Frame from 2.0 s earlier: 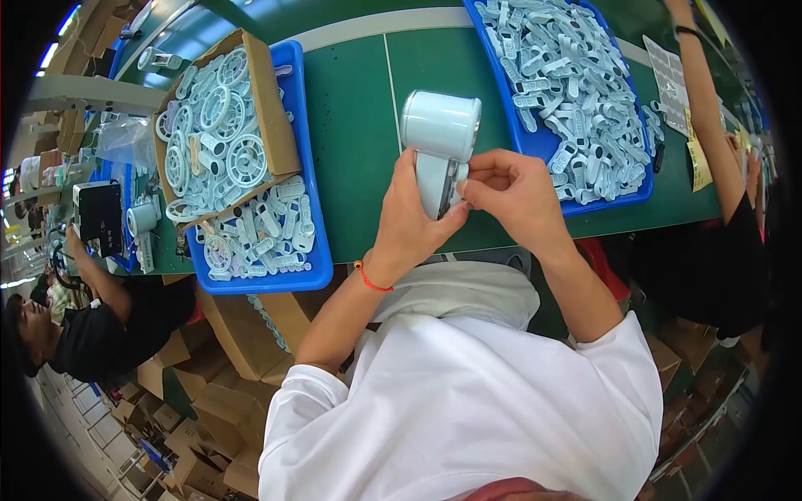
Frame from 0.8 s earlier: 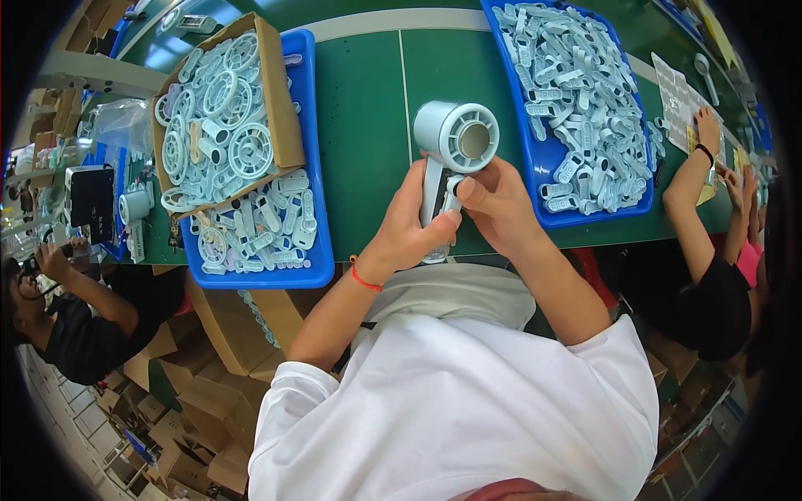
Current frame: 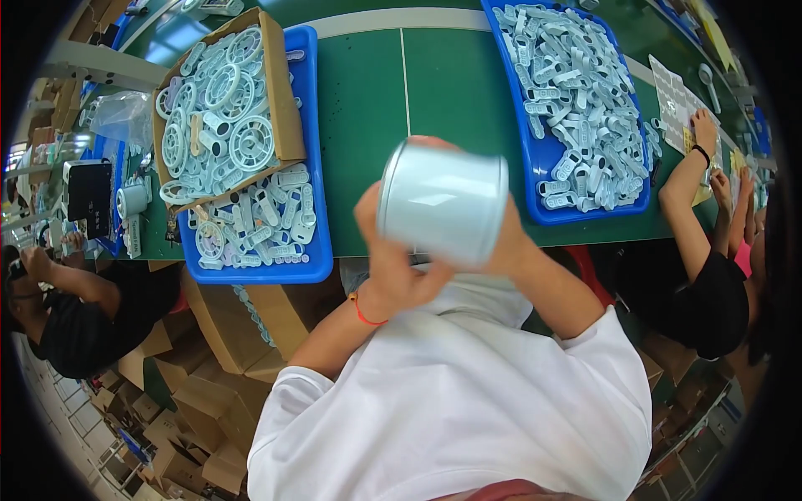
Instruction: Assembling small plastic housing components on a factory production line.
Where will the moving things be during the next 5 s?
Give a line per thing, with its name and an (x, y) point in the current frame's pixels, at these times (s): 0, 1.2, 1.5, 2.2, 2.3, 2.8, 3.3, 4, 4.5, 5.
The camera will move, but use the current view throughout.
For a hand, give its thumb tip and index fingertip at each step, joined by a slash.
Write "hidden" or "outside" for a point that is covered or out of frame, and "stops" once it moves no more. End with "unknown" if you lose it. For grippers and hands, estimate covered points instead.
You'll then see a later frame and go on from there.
light blue handheld fan: (441, 207) (411, 202) (407, 202) (398, 194) (407, 169) outside outside stops
light blue handheld fan: (217, 6) (217, 6) (217, 6) (217, 6) (217, 6) (217, 6) outside (425, 163) (426, 154) (433, 152)
small light blue button cover: hidden hidden hidden hidden (431, 194) (427, 51) outside hidden hidden hidden
small light blue button cover: hidden hidden hidden hidden hidden hidden (552, 121) (460, 180) (449, 189) (446, 190)
left hand: (444, 258)/(428, 205) (415, 229)/(410, 188) (413, 229)/(412, 188) (429, 229)/(322, 180) (410, 233)/(357, 167) outside outside (455, 202)/(419, 150) (460, 218)/(418, 148) (452, 207)/(414, 147)
right hand: (418, 241)/(411, 152) (442, 223)/(427, 182) (439, 222)/(426, 180) (440, 224)/(444, 173) (432, 224)/(434, 172) (537, 138)/(526, 109) (547, 140)/(538, 105) (460, 195)/(452, 163) (455, 191)/(454, 170) (455, 182)/(459, 171)

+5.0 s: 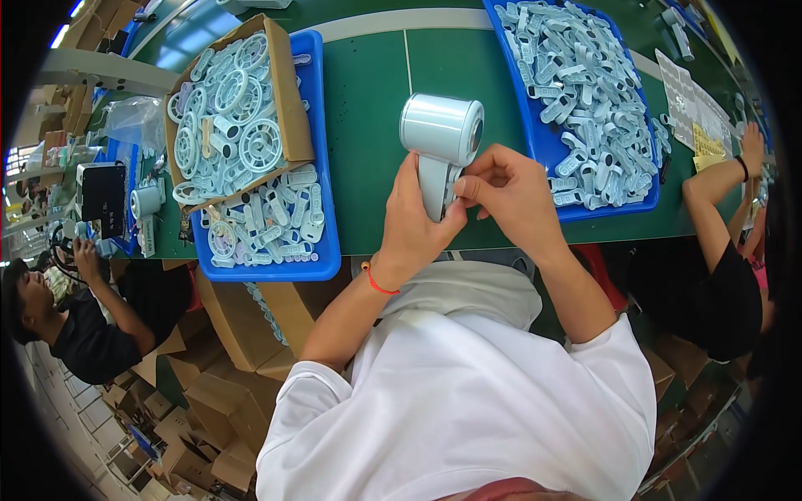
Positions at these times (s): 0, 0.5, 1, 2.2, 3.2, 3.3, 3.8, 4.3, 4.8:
light blue handheld fan: (439, 150) (409, 175) (423, 187) (422, 193) (499, 192) (476, 208) (431, 215) (447, 218) (448, 220)
light blue handheld fan: hidden hidden hidden hidden outside outside (374, 68) (358, 114) (358, 114)
left hand: (459, 205)/(420, 145) (394, 225)/(318, 180) (428, 214)/(437, 172) (431, 216)/(436, 177) outside outside (406, 146)/(397, 117) (455, 238)/(453, 201) (464, 239)/(453, 203)
right hand: (461, 180)/(465, 169) (437, 213)/(433, 154) (457, 215)/(450, 170) (458, 215)/(452, 179) (446, 201)/(457, 180) (437, 218)/(443, 200) (453, 247)/(443, 190) (468, 235)/(470, 196) (482, 236)/(477, 203)

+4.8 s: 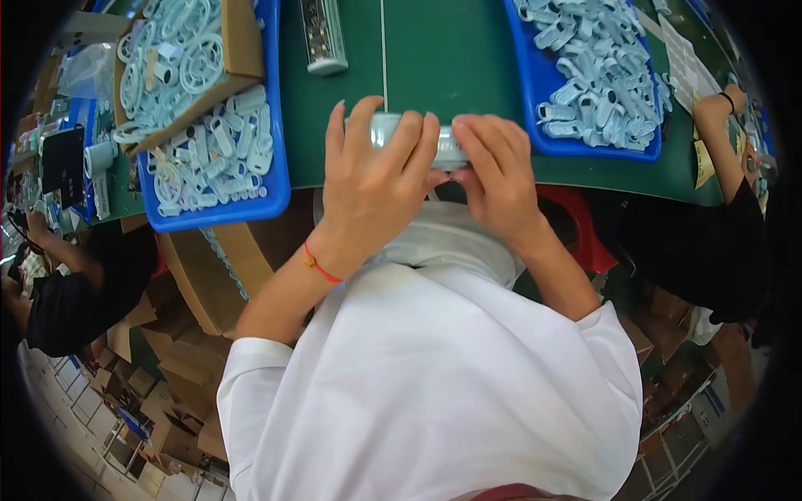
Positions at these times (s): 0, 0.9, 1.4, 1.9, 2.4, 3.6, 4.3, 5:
light blue handheld fan: (422, 140) (407, 103) (395, 102) outside outside stops
light blue handheld fan: (322, 28) (322, 28) (322, 28) outside outside stops
light blue handheld fan: hidden hidden hidden hidden outside (346, 125) (402, 75) (424, 77)
small light blue button cover: hidden hidden hidden hidden hidden (454, 96) (450, 116) (443, 125)
left hand: (441, 168)/(429, 122) (445, 159)/(434, 110) (415, 138)/(411, 100) (353, 12)/outside outside (396, 155)/(365, 104) (461, 147)/(398, 79) (472, 167)/(397, 78)
right hand: (463, 167)/(458, 124) (441, 164)/(469, 88) (434, 166)/(450, 83) (436, 14)/outside outside (452, 122)/(443, 93) (455, 123)/(449, 84) (448, 123)/(453, 115)

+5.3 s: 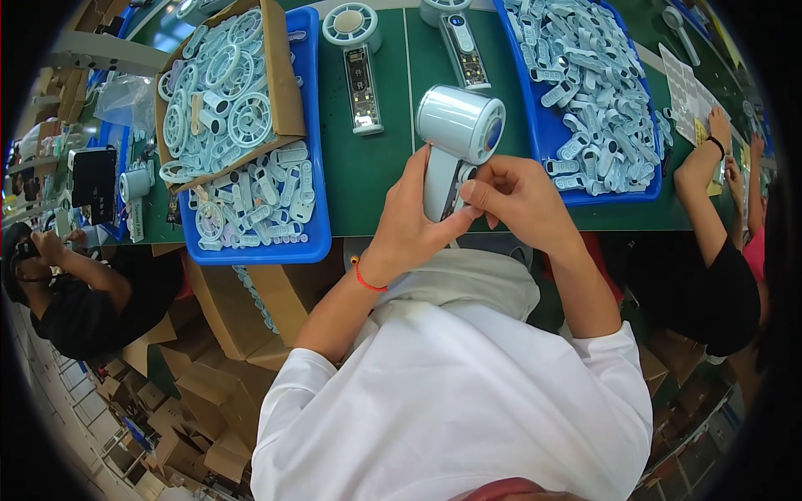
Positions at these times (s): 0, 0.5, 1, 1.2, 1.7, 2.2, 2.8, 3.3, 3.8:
light blue handheld fan: (454, 148) (450, 143) (454, 146) (464, 147) (506, 172) (420, 198) (422, 191) (347, 200) outside
left hand: (474, 214)/(439, 142) (479, 209)/(440, 142) (470, 207)/(436, 146) (469, 207)/(447, 148) (400, 207)/(404, 186) (442, 222)/(437, 171) (432, 206)/(431, 168) (396, 253)/(349, 188) outside
right hand: (461, 192)/(474, 200) (464, 189)/(478, 194) (463, 182)/(478, 196) (464, 186)/(469, 186) (450, 173)/(448, 161) (454, 216)/(438, 165) (462, 204)/(446, 166) (442, 247)/(433, 199) (557, 162)/(544, 144)

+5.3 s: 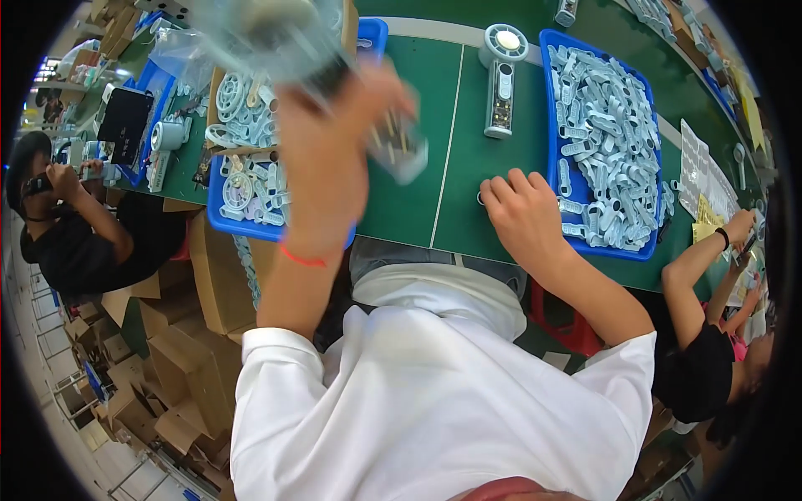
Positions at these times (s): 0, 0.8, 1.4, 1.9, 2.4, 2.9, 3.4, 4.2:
light blue handheld fan: (323, 73) (464, 163) (462, 166) (468, 174) (504, 207) (437, 212) (436, 211) outside
left hand: (397, 95)/(371, 65) (468, 210)/(446, 154) (474, 232)/(450, 160) (467, 226)/(456, 169) (417, 228)/(418, 210) (442, 236)/(444, 195) (442, 237)/(454, 200) outside
right hand: (500, 205)/(488, 191) (479, 202)/(476, 181) (479, 208)/(486, 199) (473, 199)/(477, 206) (466, 210)/(469, 195) (464, 236)/(457, 188) (470, 234)/(462, 196) (560, 181)/(557, 157)

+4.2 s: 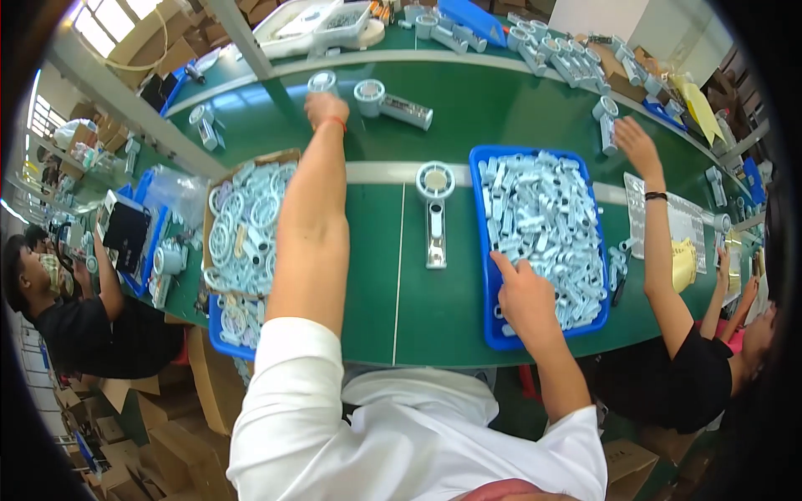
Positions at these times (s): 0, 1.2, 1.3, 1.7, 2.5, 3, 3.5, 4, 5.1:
light blue handheld fan: (323, 91) (403, 155) (403, 155) hidden hidden hidden hidden hidden hidden
light blue handheld fan: (390, 104) (416, 286) (416, 286) (417, 288) (421, 295) (428, 298) (478, 345) (398, 325) (403, 322)
left hand: (344, 100)/(322, 99) (425, 327)/(406, 276) (424, 329)/(411, 279) (436, 340)/(412, 282) (422, 333)/(419, 293) (428, 351)/(427, 295) (367, 318)/(371, 313) (403, 345)/(401, 308) (402, 337)/(405, 311)
right hand: (512, 284)/(507, 264) (435, 323)/(434, 300) (434, 322)/(435, 299) (434, 322)/(437, 304) (422, 317)/(417, 300) (409, 333)/(427, 282) (417, 324)/(414, 302) (430, 342)/(421, 307) (426, 338)/(417, 311)

